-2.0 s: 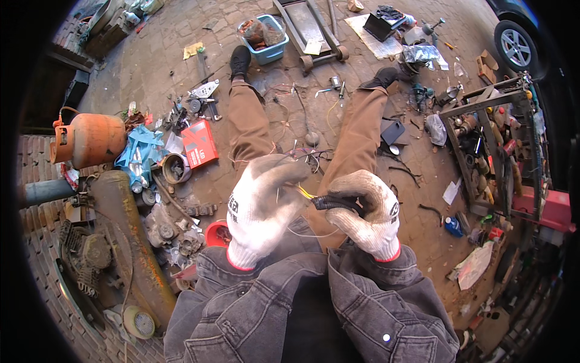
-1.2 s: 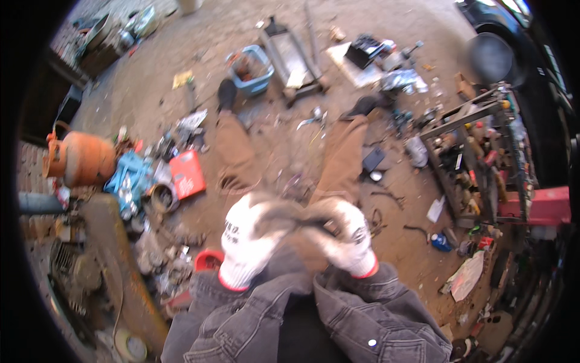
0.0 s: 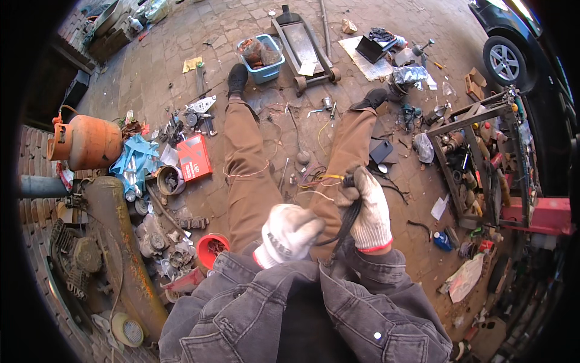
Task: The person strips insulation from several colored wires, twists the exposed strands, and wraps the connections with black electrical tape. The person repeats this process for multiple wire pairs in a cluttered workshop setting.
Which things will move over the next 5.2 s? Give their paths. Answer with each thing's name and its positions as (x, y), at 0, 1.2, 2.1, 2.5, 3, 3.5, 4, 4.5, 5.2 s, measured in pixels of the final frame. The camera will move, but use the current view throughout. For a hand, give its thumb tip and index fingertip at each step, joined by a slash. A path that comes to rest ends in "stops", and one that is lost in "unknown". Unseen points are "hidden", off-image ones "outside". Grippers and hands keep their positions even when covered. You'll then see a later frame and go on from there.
wiring harness with black corrugated sleeve and colored wires: (346, 181) (321, 209) (302, 208) (272, 190) (266, 177) (182, 127) (219, 116) (223, 112) (279, 187)
left hand: (317, 229)/(321, 218) (314, 226)/(312, 208) (292, 224)/(289, 204) (265, 197)/(261, 191) (252, 172)/(258, 178) (156, 101)/(154, 103) (197, 95)/(199, 97) (200, 96)/(209, 101) (263, 191)/(277, 178)
right hand: (352, 176)/(345, 174) (331, 198)/(325, 189) (318, 201)/(310, 187) (291, 193)/(287, 186) (287, 177)/(278, 184) (278, 181)/(277, 171) (303, 190)/(314, 191) (308, 196)/(319, 194) (308, 186)/(300, 181)

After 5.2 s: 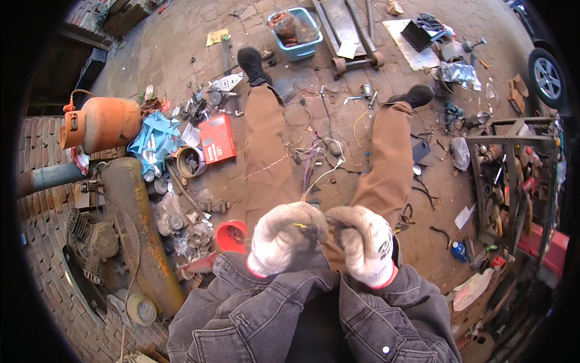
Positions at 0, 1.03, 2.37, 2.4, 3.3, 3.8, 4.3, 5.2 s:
wiring harness with black corrugated sleeve and colored wires: (308, 229) (308, 261) (328, 260) (329, 260) (346, 239) (342, 250) (343, 254) (349, 236)
left hand: (289, 238)/(306, 218) (289, 274)/(295, 246) (304, 268)/(316, 262) (305, 268)/(315, 264) (329, 260)/(340, 238) (336, 265)/(336, 244) (325, 260)/(336, 245) (302, 264)/(316, 270)
right hand: (341, 231)/(332, 216) (318, 284)/(323, 268) (330, 270)/(342, 236) (328, 268)/(339, 235) (355, 246)/(350, 236) (347, 260)/(342, 244) (359, 260)/(341, 256) (376, 232)/(364, 241)

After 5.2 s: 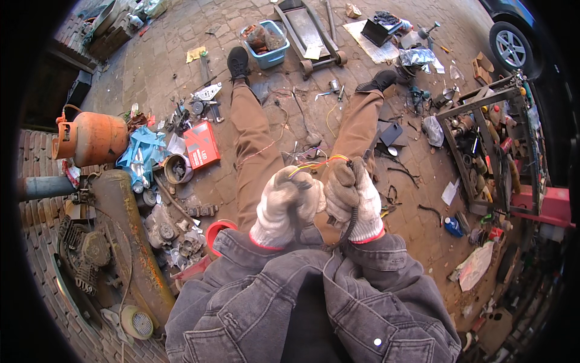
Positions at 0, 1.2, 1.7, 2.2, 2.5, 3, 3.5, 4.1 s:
wiring harness with black corrugated sleeve and colored wires: (326, 163) (327, 172) (349, 155) (338, 160) (333, 165) (331, 169) (333, 180) (328, 179)
left hand: (285, 181)/(302, 204) (316, 187)/(304, 165) (211, 199)/(227, 172) (287, 167)/(291, 151) (280, 121)/(278, 106) (283, 136)/(293, 129) (338, 198)/(337, 160) (315, 188)/(323, 166)
right hand: (351, 165)/(343, 174) (328, 181)/(323, 177) (349, 155)/(349, 154) (344, 162)/(339, 161) (340, 167)/(335, 168) (338, 170)/(334, 173) (335, 193)/(330, 181) (337, 186)/(334, 178)

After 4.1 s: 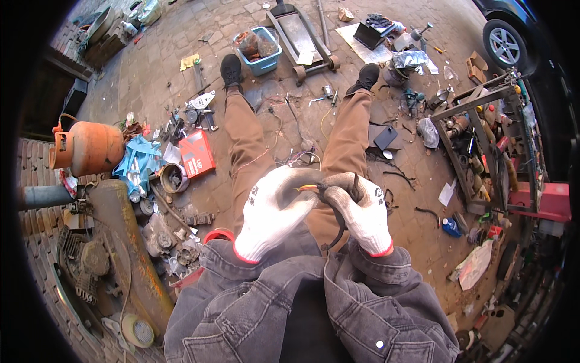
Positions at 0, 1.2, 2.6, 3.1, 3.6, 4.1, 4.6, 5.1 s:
wiring harness with black corrugated sleeve and colored wires: (321, 189) (315, 211) (313, 215) (315, 214) (293, 212) (293, 213) (297, 210) (297, 207)
left hand: (307, 198)/(315, 176) (306, 218)/(316, 198) (307, 236)/(321, 206) (304, 235)/(320, 205) (285, 225)/(302, 205) (285, 223)/(298, 202) (294, 223)/(303, 200) (295, 216)/(300, 198)
right hand: (330, 195)/(326, 187) (325, 216)/(322, 219) (335, 227)/(323, 215) (321, 222)/(325, 216) (316, 227)/(317, 224) (330, 226)/(331, 210) (322, 230)/(319, 217) (311, 218)/(319, 216)

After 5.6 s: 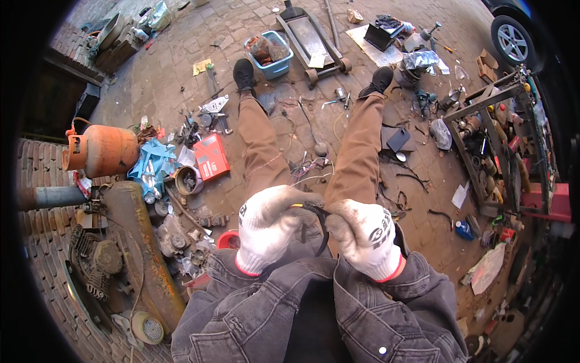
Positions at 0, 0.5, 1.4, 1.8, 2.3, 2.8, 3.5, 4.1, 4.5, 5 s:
wiring harness with black corrugated sleeve and colored wires: (312, 208) (311, 207) (320, 207) (323, 200) (322, 204) (322, 195) (338, 193) (334, 195) (337, 202) (334, 212)
left hand: (303, 216)/(312, 198) (315, 219)/(319, 200) (320, 220)/(323, 198) (322, 218)/(317, 173) (304, 210)/(308, 196) (310, 217)/(312, 199) (324, 216)/(330, 190) (321, 208)/(319, 196) (322, 212)/(322, 203) (323, 224)/(326, 204)
right hand: (326, 223)/(324, 210) (325, 223)/(327, 206) (332, 213)/(336, 190) (322, 209)/(321, 194) (326, 213)/(324, 199) (325, 202)/(328, 192) (338, 181)/(336, 177) (338, 192)/(332, 191) (345, 191)/(337, 196) (341, 213)/(334, 203)

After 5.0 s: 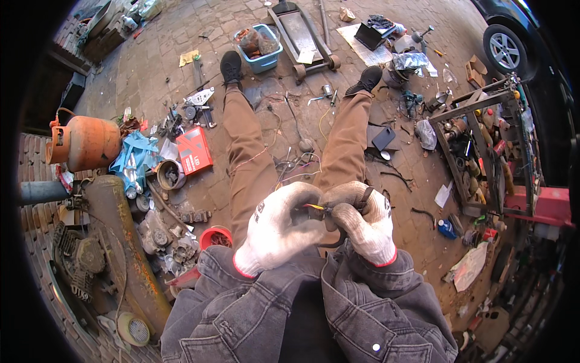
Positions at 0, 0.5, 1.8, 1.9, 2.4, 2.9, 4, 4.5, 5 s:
wiring harness with black corrugated sleeve and colored wires: (326, 210) (325, 207) (318, 193) (318, 196) (319, 198) (317, 201) (309, 196) stops
left hand: (315, 222)/(317, 201) (307, 216)/(311, 199) (303, 198)/(300, 188) (302, 198)/(300, 179) (303, 204)/(304, 191) (307, 205)/(305, 186) (315, 205)/(314, 192) (316, 211)/(317, 189) (311, 209)/(314, 184)
right hand: (334, 210)/(326, 200) (334, 202)/(321, 197) (328, 198)/(319, 192) (328, 198)/(319, 194) (326, 202)/(321, 191) (338, 195)/(334, 174) (330, 211)/(330, 192) (330, 215)/(330, 197) (334, 216)/(327, 200)

